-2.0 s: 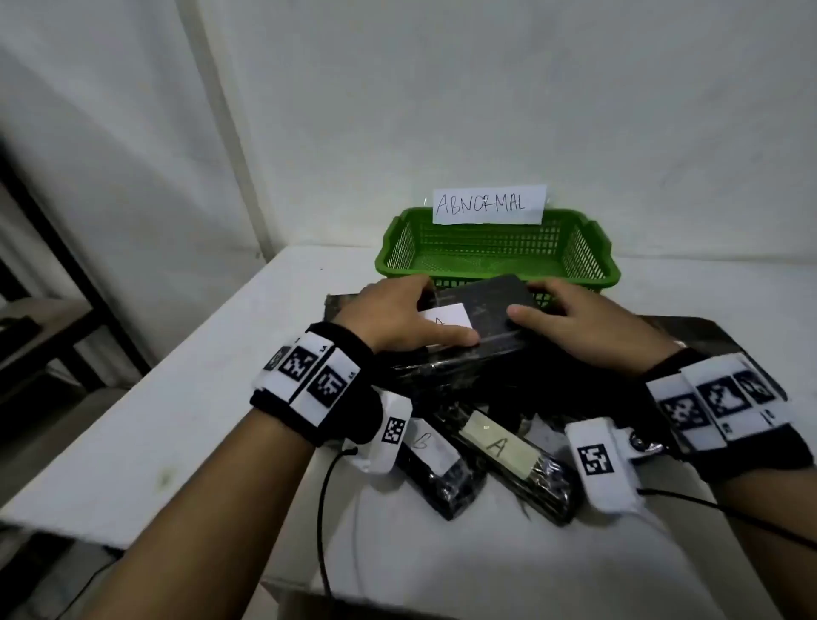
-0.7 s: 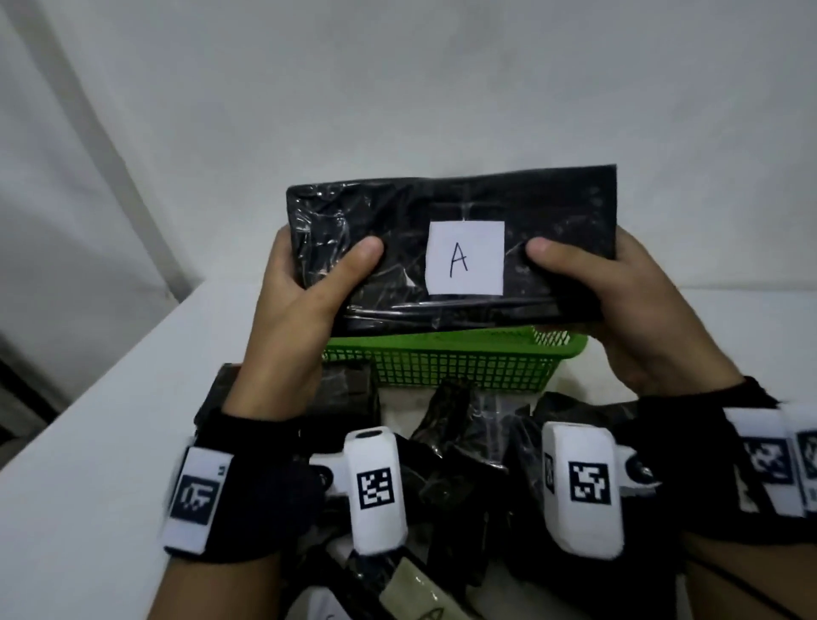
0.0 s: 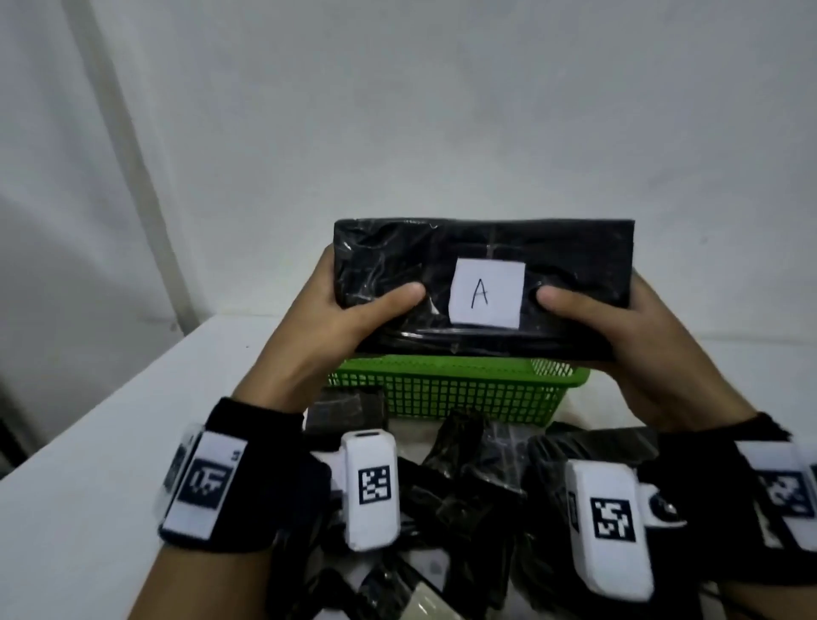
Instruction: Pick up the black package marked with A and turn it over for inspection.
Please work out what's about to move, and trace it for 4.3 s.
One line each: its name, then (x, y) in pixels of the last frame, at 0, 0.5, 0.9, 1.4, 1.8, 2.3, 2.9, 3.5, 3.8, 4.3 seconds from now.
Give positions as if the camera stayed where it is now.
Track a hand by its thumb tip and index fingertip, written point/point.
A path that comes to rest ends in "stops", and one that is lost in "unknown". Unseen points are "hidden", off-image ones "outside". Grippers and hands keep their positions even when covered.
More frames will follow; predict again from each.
long black package marked A: (484, 288) (496, 303) (509, 297) (527, 278) (472, 288) (495, 275) (501, 265) (512, 282) (526, 280) (532, 272)
left hand: (420, 288)/(390, 244) (451, 304)/(403, 258) (437, 261)/(406, 261) (443, 268)/(422, 255) (359, 274)/(355, 256) (421, 284)/(400, 254) (364, 203)/(379, 226) (425, 251)/(392, 244) (421, 263)/(428, 273) (424, 274)/(391, 216)
right hand: (546, 300)/(545, 255) (545, 311)/(558, 279) (595, 262)/(588, 256) (602, 263)/(628, 247) (572, 236)/(551, 242) (567, 271)/(588, 225) (568, 285)/(628, 198) (561, 271)/(620, 229) (615, 246)/(648, 254) (589, 270)/(632, 224)

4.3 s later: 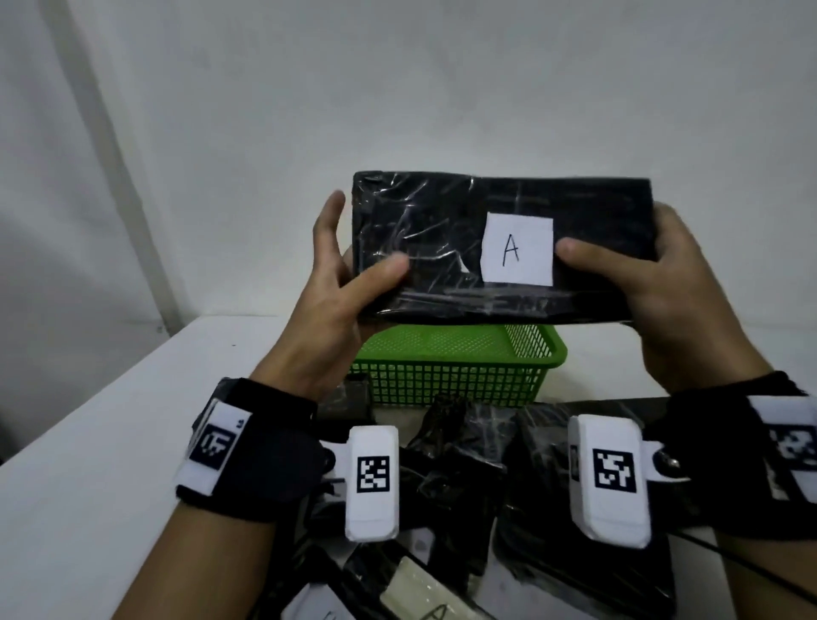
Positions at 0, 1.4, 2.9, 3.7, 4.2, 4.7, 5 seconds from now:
long black package marked A: (503, 249) (489, 273) (519, 240) (440, 263) (459, 250) (467, 241) (445, 263)
left hand: (398, 251)/(367, 201) (395, 208)/(466, 234) (411, 322)/(422, 289) (427, 252)/(445, 244) (417, 263)/(432, 227) (423, 241)/(434, 186) (456, 267)/(427, 211)
right hand: (555, 245)/(596, 202) (472, 310)/(508, 199) (596, 226)/(513, 220) (498, 240)/(467, 182) (467, 315)/(512, 201) (464, 346)/(497, 183) (465, 345)/(488, 191)

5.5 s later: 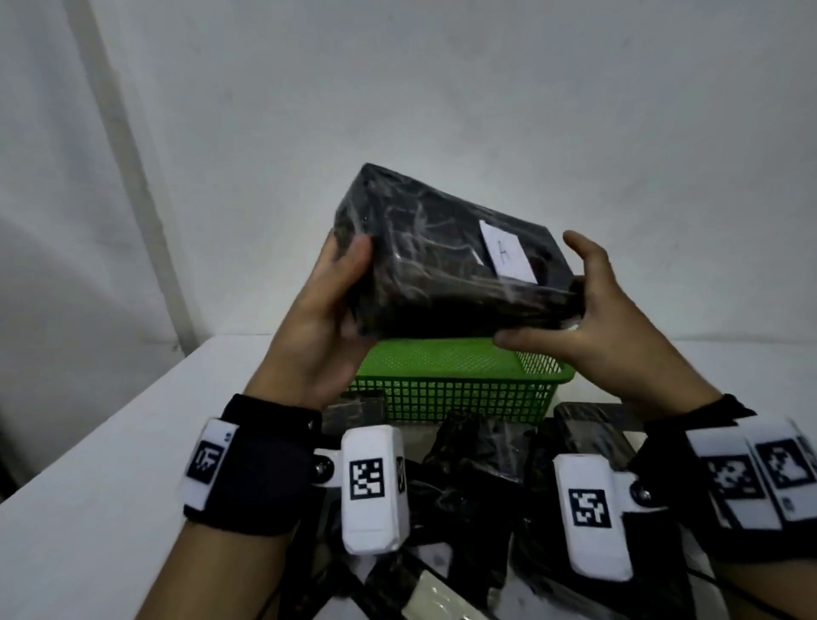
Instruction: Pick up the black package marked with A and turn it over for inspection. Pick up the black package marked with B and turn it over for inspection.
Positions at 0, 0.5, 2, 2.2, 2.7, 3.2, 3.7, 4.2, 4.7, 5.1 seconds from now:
long black package marked A: (453, 260) (575, 261) (646, 326) (651, 337) stops
black package with green B label: (597, 424) (597, 424) (597, 424) (597, 424) (597, 424) (773, 463) (498, 274) (448, 289) (470, 285) (495, 301)
left hand: (382, 236)/(390, 221) (447, 244)/(463, 239) (644, 307)/(624, 314) (663, 268)/(646, 273) (566, 388)/(547, 386) (630, 396)/(594, 414) (454, 271)/(443, 266) (421, 306)/(411, 284) (451, 297)/(425, 277) (421, 260)/(455, 283)
right hand: (498, 341)/(561, 227) (601, 295)/(657, 222) (652, 327)/(667, 318) (668, 280)/(673, 282) (551, 391)/(558, 367) (717, 407)/(767, 388) (519, 296)/(518, 287) (492, 285)/(492, 270) (502, 285)/(505, 271) (521, 298)/(538, 259)

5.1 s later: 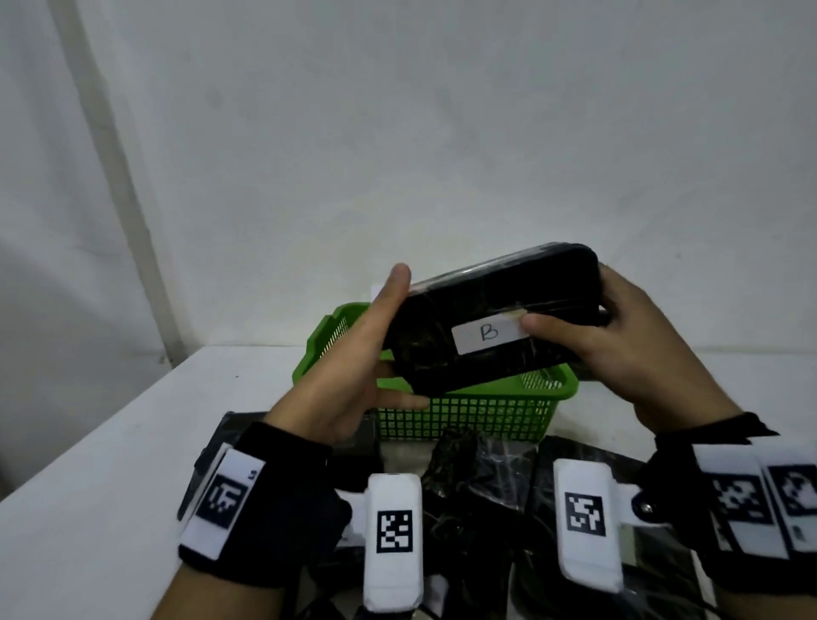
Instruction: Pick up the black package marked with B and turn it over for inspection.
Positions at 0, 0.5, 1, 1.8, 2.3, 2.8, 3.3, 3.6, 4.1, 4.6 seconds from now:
black package with green B label: (492, 320) (478, 307) (458, 319) (463, 319) (464, 319) (446, 297) (451, 290) (442, 315) (482, 323) (494, 309)
left hand: (413, 271)/(450, 295) (431, 296)/(416, 282) (420, 302)/(353, 228) (428, 303)/(393, 271) (425, 296)/(396, 287) (387, 306)/(381, 283) (378, 277)/(399, 281) (348, 277)/(432, 305) (416, 279)/(462, 306) (483, 356)/(470, 312)
right hand: (520, 311)/(537, 270) (510, 292)/(520, 283) (495, 283)/(541, 242) (492, 307)/(525, 266) (503, 293)/(515, 295) (524, 258)/(522, 256) (493, 310)/(506, 277) (484, 318)/(509, 264) (478, 357)/(486, 258) (513, 299)/(527, 234)

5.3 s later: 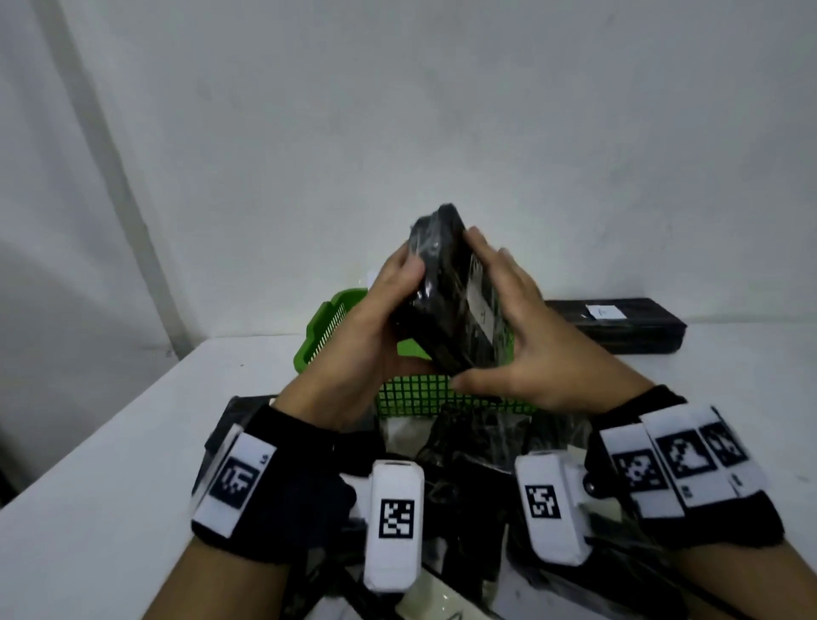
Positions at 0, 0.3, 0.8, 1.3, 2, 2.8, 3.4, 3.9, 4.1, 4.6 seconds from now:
black package with green B label: (457, 291) (449, 272) (460, 280) (453, 283) (438, 297) (421, 312) (445, 318) (460, 256) (467, 265) (570, 300)
left hand: (426, 257)/(451, 238) (424, 276)/(429, 203) (486, 331)/(451, 221) (397, 265)/(393, 217) (407, 280)/(409, 284) (397, 274)/(433, 288) (408, 308)/(430, 266) (431, 313)/(400, 248) (426, 311)/(380, 234) (513, 307)/(491, 299)
right hand: (441, 386)/(468, 226) (469, 285)/(479, 201) (477, 265)/(487, 222) (492, 276)/(493, 222) (464, 312)/(461, 216) (438, 302)/(425, 236) (440, 375)/(474, 215) (494, 256)/(467, 245) (550, 235)/(522, 252) (581, 312)/(663, 255)

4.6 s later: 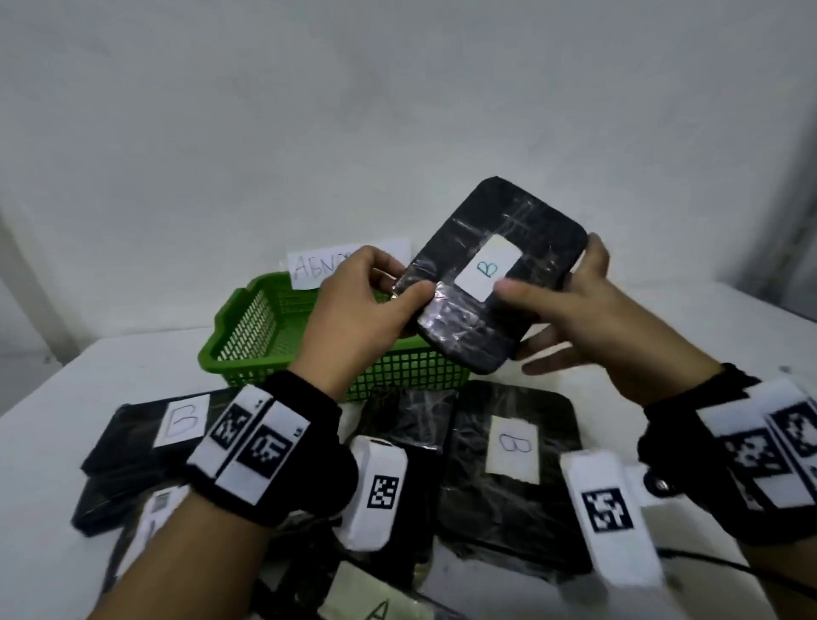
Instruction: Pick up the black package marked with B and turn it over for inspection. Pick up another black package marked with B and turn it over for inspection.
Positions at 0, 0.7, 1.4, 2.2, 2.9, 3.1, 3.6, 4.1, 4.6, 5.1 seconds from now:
black package with green B label: (492, 274) (528, 355) (511, 366) stops
black package with yellow-edged B label: (511, 470) (511, 470) (511, 470) (563, 399) (342, 285) (336, 274) (349, 265) (358, 278) (336, 274) (346, 278)
left hand: (431, 283)/(409, 276) (523, 265)/(512, 286) (532, 311)/(524, 324) (554, 373)/(514, 298) (290, 291)/(286, 270) (304, 298)/(286, 269) (289, 259)/(290, 241) (292, 278)/(304, 269) (236, 239)/(246, 242) (286, 284)/(251, 236)
right hand: (496, 285)/(571, 225) (549, 344)/(544, 350) (545, 320)/(567, 343) (593, 346)/(591, 340) (387, 246)/(387, 223) (359, 271)/(377, 214) (375, 271)/(413, 182) (391, 269)/(408, 251) (378, 250)/(400, 241) (391, 267)/(394, 240)

